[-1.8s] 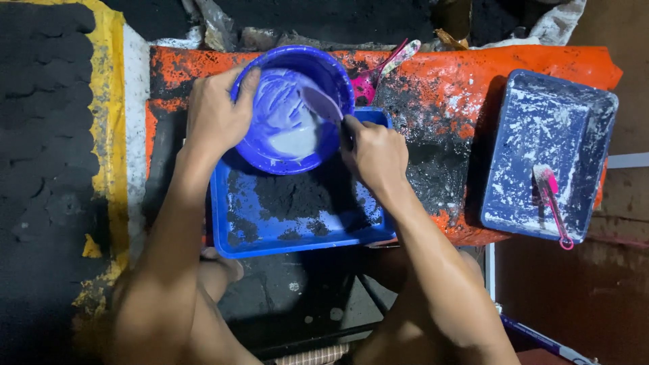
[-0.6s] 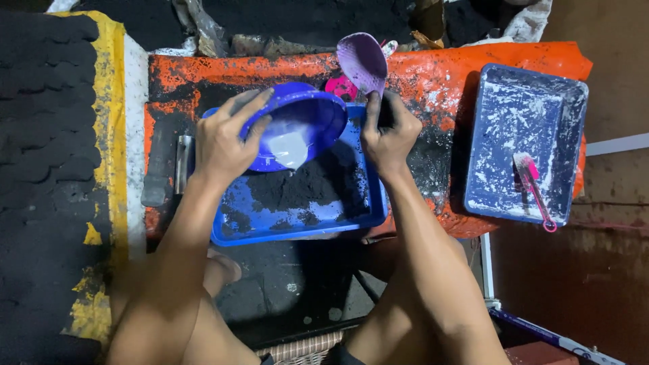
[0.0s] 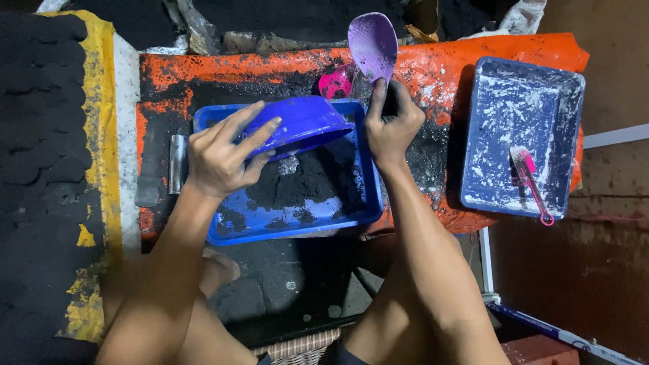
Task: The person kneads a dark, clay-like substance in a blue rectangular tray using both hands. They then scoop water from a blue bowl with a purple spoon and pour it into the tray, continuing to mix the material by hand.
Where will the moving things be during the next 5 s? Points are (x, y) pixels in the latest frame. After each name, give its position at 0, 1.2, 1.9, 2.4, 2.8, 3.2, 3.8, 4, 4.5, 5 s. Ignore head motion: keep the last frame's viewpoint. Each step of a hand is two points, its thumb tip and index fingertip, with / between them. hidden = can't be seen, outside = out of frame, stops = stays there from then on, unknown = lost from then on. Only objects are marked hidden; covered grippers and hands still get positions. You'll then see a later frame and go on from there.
round blue plastic bowl: (296, 129) (270, 110) (266, 109) (273, 110) (274, 121) (287, 123) (261, 122) (260, 125) stops
purple plastic spoon: (376, 61) (290, 112) (278, 129) (275, 134) (263, 138) (278, 113) (259, 121) (257, 127) (281, 105) (277, 126)
left hand: (279, 150)/(280, 123) (237, 107)/(232, 81) (227, 101)/(220, 78) (226, 113)/(222, 83) (226, 99)/(230, 87) (240, 96)/(245, 89) (220, 91)/(223, 85) (221, 93)/(222, 88) (231, 97)/(232, 95) (231, 100)/(228, 96)
right hand: (384, 81)/(376, 93) (312, 142)/(312, 125) (310, 153)/(301, 139) (302, 148)/(306, 143) (289, 159)/(287, 147) (306, 142)/(304, 132) (292, 149)/(281, 134) (288, 152)/(276, 132) (305, 132)/(306, 121) (305, 148)/(303, 134)

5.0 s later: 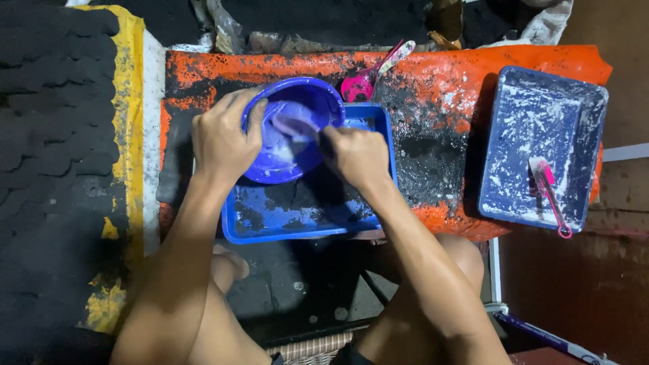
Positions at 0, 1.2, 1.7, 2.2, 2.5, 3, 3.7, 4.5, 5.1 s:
round blue plastic bowl: (289, 130) (324, 166) (332, 196) (325, 175) (334, 179) (338, 177) (446, 143) stops
purple plastic spoon: (302, 128) (397, 195) (351, 202) (349, 208) (421, 173) (408, 149) (484, 154) (451, 157) (451, 157)
dark clay-like substance: (298, 193) (298, 193) (298, 193) (298, 193) (298, 193) (298, 193) (298, 193) (318, 175) (307, 162)
left hand: (265, 101)/(261, 96) (307, 203)/(308, 168) (310, 247)/(315, 215) (312, 225)/(313, 199) (307, 219)/(304, 187) (300, 219)/(303, 172) (320, 232)/(264, 183) (316, 203)/(282, 158) (305, 163)/(296, 138)
right hand: (329, 151)/(328, 137) (414, 223)/(412, 235) (369, 235)/(372, 226) (367, 235)/(367, 227) (396, 207)/(428, 190) (377, 171)/(383, 176) (461, 173)/(470, 179) (359, 176)/(371, 156) (314, 164)/(323, 133)

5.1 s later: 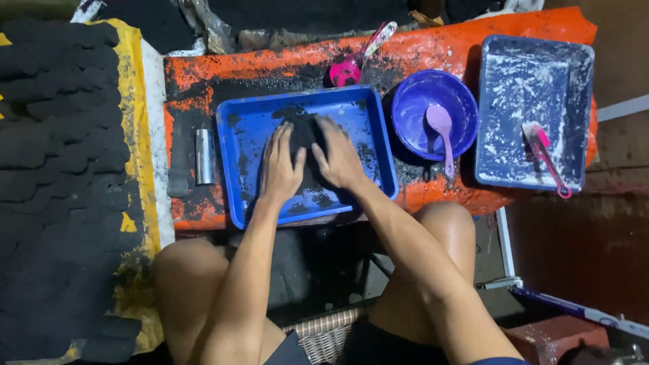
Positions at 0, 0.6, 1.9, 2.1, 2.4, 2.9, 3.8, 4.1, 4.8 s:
dark clay-like substance: (305, 148) (300, 145) (296, 144) (320, 144) (317, 138) (351, 125) (332, 134) (325, 149) (328, 154)
left hand: (303, 148)/(292, 126) (246, 131)/(251, 123) (287, 148)/(268, 129) (307, 162)/(287, 131) (284, 139)/(252, 117) (292, 118)/(244, 118) (297, 136)/(294, 121) (307, 159)/(298, 140) (293, 134)/(290, 151)
right hand: (311, 147)/(316, 118) (284, 182)/(298, 122) (287, 170)/(282, 136) (300, 185)/(310, 120) (289, 186)/(299, 124) (340, 119)/(356, 98) (288, 175)/(296, 126) (300, 173)/(302, 146) (311, 145)/(312, 130)

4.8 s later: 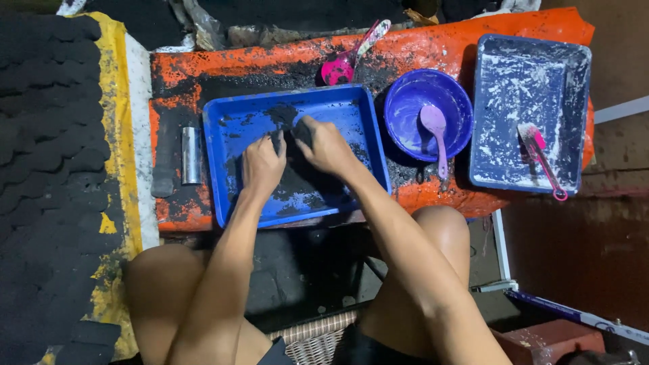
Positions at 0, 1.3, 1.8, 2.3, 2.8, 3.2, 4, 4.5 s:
left hand: (280, 132)/(277, 150) (273, 145)/(277, 129) (279, 125)/(274, 142) (257, 143)/(258, 134) (282, 126)/(279, 127) (299, 177)/(279, 134) (285, 170)/(291, 148) (283, 152)/(280, 136)
right hand: (298, 144)/(300, 128) (302, 136)/(303, 123) (314, 137)/(313, 131) (306, 129)/(300, 119) (306, 132)/(310, 134) (304, 134)/(302, 129) (300, 169)/(293, 140) (311, 159)/(302, 134)

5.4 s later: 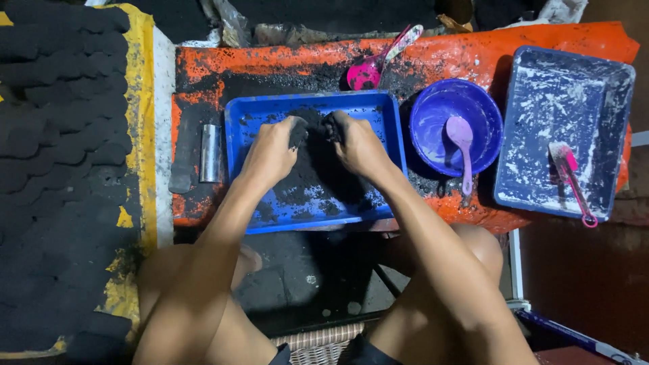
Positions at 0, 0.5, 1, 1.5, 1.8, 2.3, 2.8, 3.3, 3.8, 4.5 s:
left hand: (290, 148)/(298, 129) (302, 130)/(302, 123) (284, 147)/(289, 122) (304, 124)/(299, 117) (301, 130)/(291, 107) (292, 126)/(297, 120) (309, 133)/(302, 136) (310, 194)/(302, 128) (295, 170)/(308, 139) (291, 164)/(291, 133)
right hand: (336, 141)/(334, 132) (347, 109)/(349, 125) (342, 136)/(340, 125) (335, 111)/(339, 129) (336, 125)/(336, 109) (338, 128)/(343, 133) (334, 135)/(330, 121) (339, 204)/(336, 133) (320, 175)/(313, 142) (326, 158)/(324, 147)

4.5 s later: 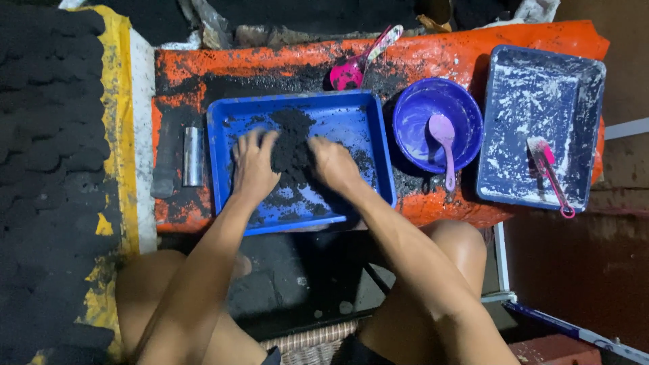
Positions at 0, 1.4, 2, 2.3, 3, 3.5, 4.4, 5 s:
dark clay-like substance: (292, 154) (302, 152) (303, 152) (303, 150) (310, 151) (298, 151) stops
left hand: (276, 165)/(276, 134) (294, 144)/(291, 137) (288, 128)/(285, 127) (287, 116)/(286, 129) (292, 134)/(304, 119) (286, 107)/(270, 132) (285, 111)/(279, 127) (283, 122)/(286, 119)
right hand: (312, 159)/(310, 147) (317, 149)/(313, 133) (322, 118)/(322, 124) (323, 119)/(318, 121) (321, 95)/(317, 106) (314, 123)/(317, 122) (315, 104)/(314, 108) (324, 126)/(314, 116)

